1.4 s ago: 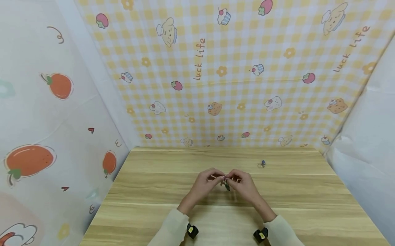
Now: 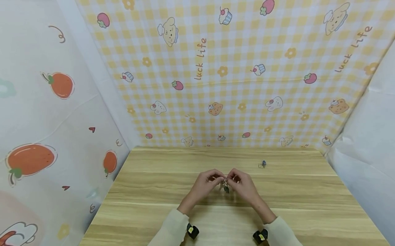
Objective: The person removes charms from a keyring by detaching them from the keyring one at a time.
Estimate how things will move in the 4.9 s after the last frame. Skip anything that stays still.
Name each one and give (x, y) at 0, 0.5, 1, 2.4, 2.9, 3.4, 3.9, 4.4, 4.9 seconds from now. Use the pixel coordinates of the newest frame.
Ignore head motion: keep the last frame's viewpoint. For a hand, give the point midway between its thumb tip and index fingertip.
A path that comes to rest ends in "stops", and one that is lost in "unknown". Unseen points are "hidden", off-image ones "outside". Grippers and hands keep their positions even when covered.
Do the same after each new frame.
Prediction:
left hand: (223, 179) (224, 183) (223, 183) (225, 185) (224, 184) (224, 185) (223, 184) (223, 184) (223, 188)

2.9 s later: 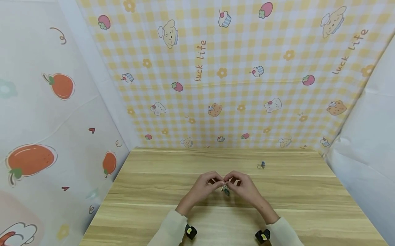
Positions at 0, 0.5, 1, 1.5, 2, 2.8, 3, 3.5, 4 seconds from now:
small metal keyring: (224, 184) (224, 185) (224, 184) (224, 184) (223, 186) (219, 182) (216, 179) (213, 169) (210, 164)
dark green charm: (226, 191) (227, 190) (226, 192) (225, 190) (224, 190) (232, 179) (239, 175) (245, 166) (246, 163)
left hand: (223, 185) (223, 185) (223, 184) (223, 185) (222, 188) (219, 181) (217, 177) (212, 168) (208, 164)
right hand: (223, 184) (224, 183) (223, 184) (223, 184) (225, 183) (236, 173) (241, 170) (248, 163) (250, 161)

